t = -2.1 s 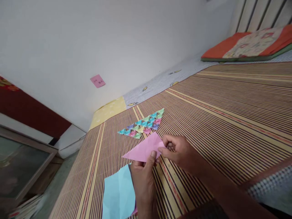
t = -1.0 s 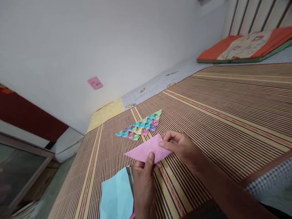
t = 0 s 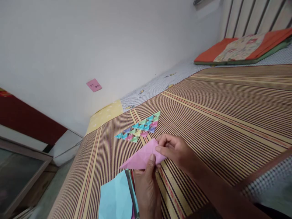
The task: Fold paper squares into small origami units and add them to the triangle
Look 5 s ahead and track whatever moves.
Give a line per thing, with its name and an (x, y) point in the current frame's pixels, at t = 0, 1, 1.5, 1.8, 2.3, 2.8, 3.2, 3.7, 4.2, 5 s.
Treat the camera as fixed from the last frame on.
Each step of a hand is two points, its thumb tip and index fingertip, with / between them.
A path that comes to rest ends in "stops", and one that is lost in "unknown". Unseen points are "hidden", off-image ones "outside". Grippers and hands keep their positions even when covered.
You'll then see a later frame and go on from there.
pink origami paper: (145, 156) (146, 158) (146, 158) (146, 158) (146, 158) (146, 158) (146, 158) (147, 159) (146, 161) (141, 161)
left hand: (153, 154)/(151, 151) (156, 155)/(153, 153) (157, 156)/(153, 154) (156, 155)/(152, 151) (155, 155)/(151, 152) (155, 155)/(153, 154) (156, 157)/(155, 161) (152, 154)/(146, 145) (154, 154)/(150, 147) (147, 155)/(147, 146)
right hand: (155, 149)/(162, 150) (158, 146)/(161, 146) (157, 147)/(158, 144) (157, 149)/(159, 145) (156, 151)/(154, 139) (157, 151)/(158, 147) (158, 147)/(162, 149) (159, 147)/(164, 151) (159, 147)/(163, 152) (158, 155)/(163, 156)

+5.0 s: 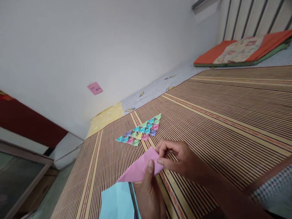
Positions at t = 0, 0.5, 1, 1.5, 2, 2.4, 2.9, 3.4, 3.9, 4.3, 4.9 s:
left hand: (149, 159)/(148, 150) (151, 160)/(150, 153) (153, 159)/(151, 151) (154, 159)/(154, 151) (154, 159)/(156, 152) (155, 159)/(156, 153) (154, 159)/(153, 151) (155, 158)/(149, 150) stops
right hand: (160, 160)/(165, 161) (161, 157)/(164, 159) (161, 156)/(163, 156) (161, 157)/(163, 155) (160, 155)/(164, 156) (160, 154)/(164, 155) (159, 154)/(163, 151) (158, 158)/(163, 156) stops

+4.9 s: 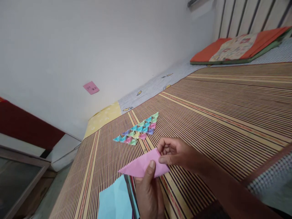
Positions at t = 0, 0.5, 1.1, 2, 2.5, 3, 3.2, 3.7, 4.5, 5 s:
pink origami paper: (146, 165) (147, 165) (147, 165) (146, 160) (147, 156) (151, 161) (164, 172) (169, 190) (164, 170) (158, 168)
left hand: (152, 159)/(145, 149) (153, 159)/(146, 149) (153, 159)/(146, 149) (155, 157)/(150, 151) (158, 158)/(157, 152) (136, 158)/(139, 153) (148, 165)/(140, 156) (170, 170)/(168, 175) (156, 159)/(158, 159) (149, 158)/(152, 159)
right hand: (158, 161)/(162, 154) (159, 158)/(167, 158) (155, 152)/(168, 161) (153, 149)/(160, 160) (157, 146)/(162, 158) (157, 149)/(165, 159) (160, 157)/(169, 168) (159, 169)/(175, 171) (158, 146)/(162, 152) (159, 158)/(166, 160)

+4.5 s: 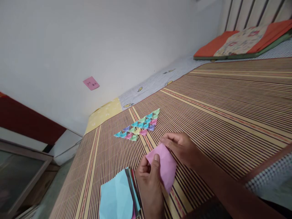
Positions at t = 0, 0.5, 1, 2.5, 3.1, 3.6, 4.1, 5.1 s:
pink origami paper: (165, 165) (158, 163) (163, 163) (166, 163) (162, 163) (157, 160) (161, 160) (164, 159)
left hand: (157, 154)/(158, 155) (150, 154)/(152, 154) (155, 154)/(155, 154) (155, 154)/(160, 159) (151, 154)/(154, 157) (147, 153)/(150, 156) (152, 154)/(154, 159) (154, 155)/(158, 157)
right hand: (159, 141)/(163, 148) (160, 153)/(167, 156) (156, 151)/(161, 155) (157, 143)/(166, 153) (162, 154)/(173, 156) (165, 154)/(170, 158) (159, 155)/(172, 155) (160, 157)/(160, 157)

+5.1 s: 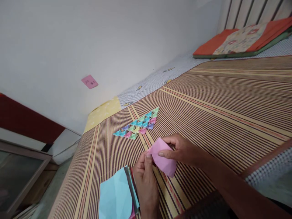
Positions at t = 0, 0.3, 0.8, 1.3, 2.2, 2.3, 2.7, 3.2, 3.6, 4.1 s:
pink origami paper: (163, 157) (163, 157) (164, 159) (165, 160) (160, 156) (166, 159) (159, 158) (161, 157) (158, 150) (157, 149)
left hand: (153, 153)/(157, 155) (152, 154)/(156, 157) (156, 152)/(158, 158) (155, 153)/(159, 159) (152, 152)/(154, 154) (157, 153)/(158, 156) (150, 151)/(152, 153) (148, 151)/(148, 155) (148, 151)/(148, 155) (147, 149)/(151, 153)
right hand: (159, 155)/(159, 155) (160, 154)/(161, 154) (160, 155)/(164, 157) (160, 156)/(167, 158) (163, 144)/(171, 151) (160, 142)/(169, 150) (159, 151)/(169, 153) (163, 147)/(169, 150) (162, 142)/(164, 144) (161, 143)/(162, 147)

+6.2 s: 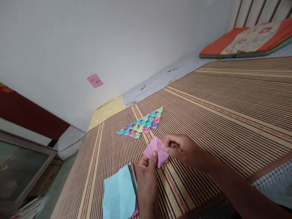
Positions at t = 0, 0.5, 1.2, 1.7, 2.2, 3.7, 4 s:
pink origami paper: (156, 151) (158, 152) (159, 153) (159, 153) (160, 154) (161, 160) (162, 160)
left hand: (159, 151)/(161, 147) (160, 151)/(164, 151) (162, 152)/(164, 162) (162, 152)/(166, 158) (160, 151)/(166, 155) (163, 155)/(163, 167) (162, 154)/(163, 167)
right hand: (166, 149)/(169, 153) (165, 148)/(170, 154) (167, 149)/(174, 153) (168, 149)/(175, 153) (169, 150)/(176, 153) (169, 153)/(175, 156) (167, 153)/(173, 155)

